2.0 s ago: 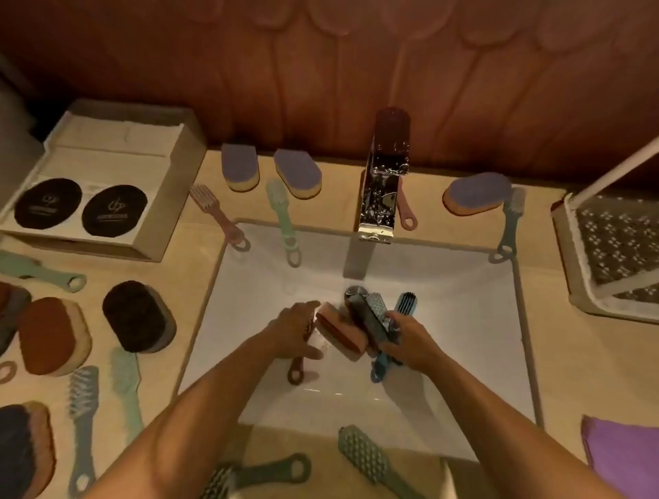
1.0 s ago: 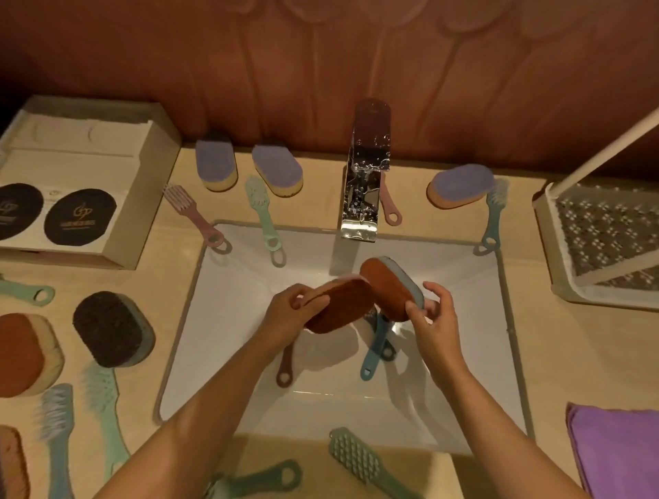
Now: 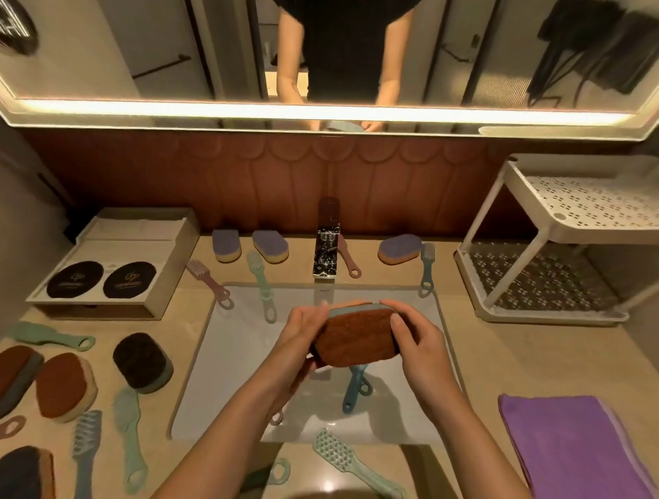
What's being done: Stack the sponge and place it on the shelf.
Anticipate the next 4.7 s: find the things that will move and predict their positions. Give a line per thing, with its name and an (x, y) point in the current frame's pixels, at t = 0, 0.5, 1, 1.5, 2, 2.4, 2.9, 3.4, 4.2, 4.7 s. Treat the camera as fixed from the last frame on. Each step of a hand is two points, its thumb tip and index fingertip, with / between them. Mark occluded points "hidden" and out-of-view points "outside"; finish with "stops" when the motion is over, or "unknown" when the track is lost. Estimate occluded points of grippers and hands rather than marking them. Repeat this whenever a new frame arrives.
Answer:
orange sponge with purple and brown pads: (345, 307) (354, 294) (369, 284) (412, 223) (566, 141) (593, 155) (552, 159) hidden hidden hidden
blue sponge with brown pad: (356, 334) (362, 323) (369, 317) (404, 262) (546, 185) (574, 189) (537, 183) (549, 176) (555, 174) (555, 174)
left hand: (334, 302)/(338, 310) (362, 333)/(340, 285) (356, 286)/(353, 273) (385, 210)/(386, 221) (560, 123)/(528, 146) (538, 163)/(514, 147) (558, 171)/(533, 149) (559, 166)/(550, 152) (456, 231)/(450, 237) (288, 262)/(285, 269)
right hand: (391, 312)/(374, 299) (410, 292)/(381, 287) (394, 274)/(387, 267) (439, 237)/(453, 196) (607, 138)/(596, 133) (630, 150)/(626, 153) (578, 146)/(587, 151) (588, 143)/(592, 154) (500, 222)/(497, 220) (393, 269)/(393, 256)

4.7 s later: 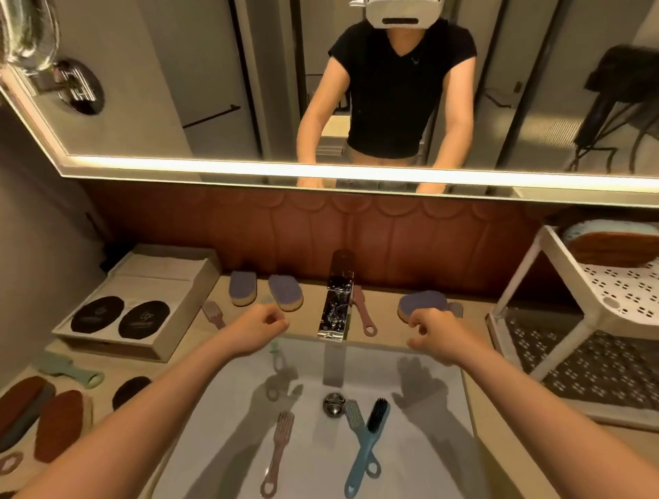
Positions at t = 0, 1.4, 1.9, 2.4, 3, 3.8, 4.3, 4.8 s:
yellow sponge with purple and brown pads: (285, 291) (288, 271) (280, 284) (299, 335) (315, 370) (313, 359) (319, 370) (338, 373)
orange sponge with purple and brown pads: (422, 305) hidden (379, 294) (343, 354) (343, 393) (316, 404) (317, 412) (336, 417)
left hand: (289, 321)/(286, 328) (295, 275)/(290, 266) (275, 271)/(280, 281) (290, 328)/(311, 331) (311, 373)/(333, 369) (316, 386)/(304, 345) (309, 344)/(302, 360) (331, 364)/(327, 391)
right hand: (404, 338)/(407, 321) (397, 301)/(409, 286) (386, 283)/(401, 268) (376, 325)/(368, 312) (377, 352)/(366, 338) (346, 341)/(334, 346) (317, 350)/(318, 361) (349, 367)/(346, 393)

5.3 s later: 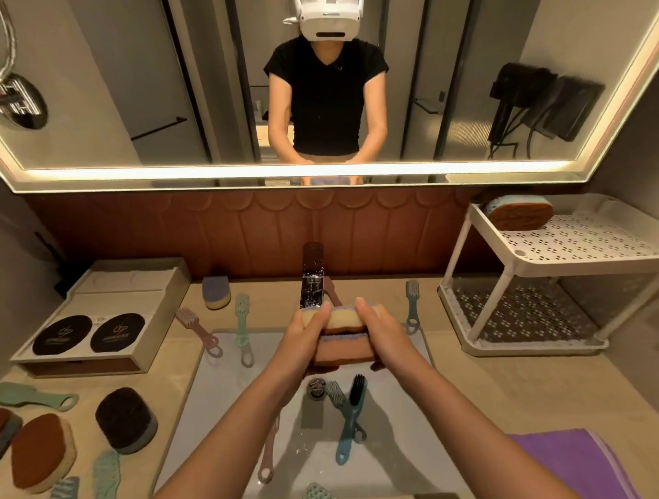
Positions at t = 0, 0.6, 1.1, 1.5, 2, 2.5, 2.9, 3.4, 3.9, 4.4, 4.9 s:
yellow sponge with purple and brown pads: (343, 319) (422, 227) (542, 189) (537, 209) (531, 209) stops
orange sponge with purple and brown pads: (344, 350) (429, 259) (546, 218) (542, 230) stops
blue sponge with black and brown pads: (126, 420) (126, 420) (126, 420) (126, 420) (126, 420) (126, 420) (126, 420) (126, 420) (140, 429) hidden hidden
left hand: (332, 304)/(334, 312) (411, 223)/(409, 222) (539, 186)/(505, 189) (540, 227)/(510, 199) (532, 223)/(506, 209) (537, 212)/(516, 205) (442, 261)/(437, 267) (234, 333)/(241, 334) (145, 386)/(124, 380) (148, 388)/(142, 387) (155, 391)/(145, 391)
right hand: (354, 298)/(349, 312) (455, 225)/(439, 221) (568, 192)/(568, 193) (560, 207)/(560, 216) (555, 202)/(552, 218) (561, 185)/(552, 198) (456, 235)/(450, 240) (273, 337)/(273, 343) (195, 372)/(195, 374) (204, 319)/(208, 306) (204, 317)/(203, 305)

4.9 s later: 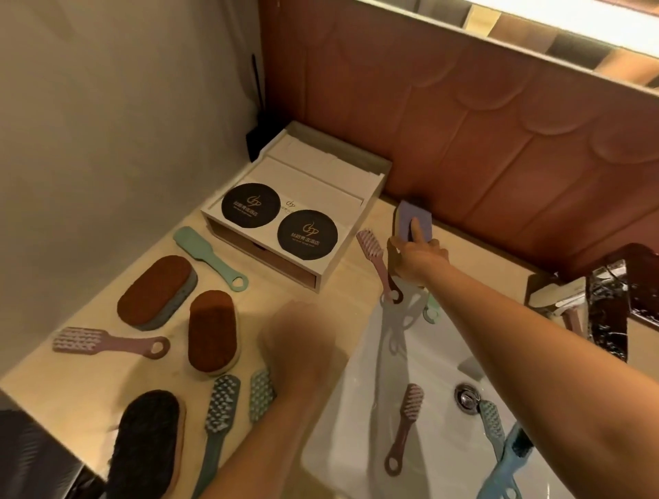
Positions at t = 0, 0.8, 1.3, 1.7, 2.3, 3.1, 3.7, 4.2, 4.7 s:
blue sponge with black and brown pads: hidden (318, 330) (459, 414) outside outside outside outside outside outside
yellow sponge with purple and brown pads: (413, 225) (455, 298) (589, 425) outside outside outside outside outside outside
left hand: (325, 325)/(312, 314) (326, 322)/(325, 300) (492, 381)/(472, 330) outside outside outside outside outside outside
right hand: (392, 257)/(390, 237) (469, 292)/(480, 305) (643, 430)/outside outside outside outside outside outside outside

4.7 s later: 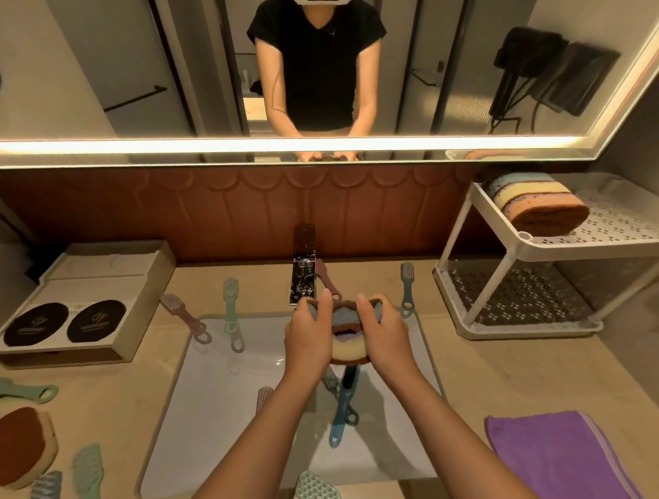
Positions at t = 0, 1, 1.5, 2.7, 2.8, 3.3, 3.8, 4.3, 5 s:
blue sponge with black and brown pads: (347, 316) (473, 205) (586, 154) (591, 174) (586, 173) hidden hidden hidden hidden
yellow sponge with purple and brown pads: (348, 348) (511, 229) (609, 178) (593, 189) (589, 187) (585, 185) (588, 182) (605, 177) (636, 178)
left hand: (325, 288)/(333, 310) (452, 201)/(449, 206) (562, 133)/(566, 147) (569, 194)/(550, 169) (568, 195)/(549, 168) (569, 194)/(548, 169) (569, 195)/(547, 170) (566, 176)/(549, 157) (405, 279)/(401, 281)
right hand: (358, 293)/(356, 312) (512, 202)/(484, 206) (616, 166)/(594, 167) (607, 170)/(612, 181) (602, 168)/(606, 177) (608, 159)/(605, 173) (570, 183)/(615, 166) (596, 175)/(619, 165) (424, 262)/(419, 259)

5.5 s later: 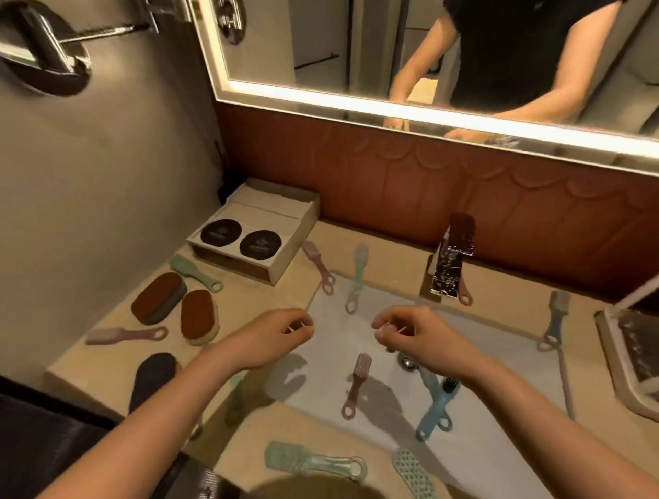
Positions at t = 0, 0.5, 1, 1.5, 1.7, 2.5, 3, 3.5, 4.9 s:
orange sponge with black and brown pads: (153, 377) (139, 368) (130, 371) (124, 367) (130, 372) (256, 341) (381, 353) (464, 348) (513, 317)
yellow sponge with purple and brown pads: (200, 316) (200, 316) (203, 316) (209, 306) (225, 304) (326, 333) (389, 353) (432, 359) (440, 346)
left hand: (316, 326)/(320, 324) (182, 361)/(154, 339) (182, 368)/(147, 349) (175, 364)/(143, 346) (178, 371)/(147, 346) (268, 324)/(282, 312) (367, 319)/(364, 297) (455, 349)/(431, 296) (451, 284)/(448, 295)
right hand: (374, 331)/(370, 329) (243, 357)/(238, 344) (196, 337)/(169, 319) (183, 322)/(179, 313) (198, 316)/(194, 317) (318, 338)/(326, 307) (397, 365)/(404, 329) (489, 341)/(472, 321) (474, 307)/(472, 306)

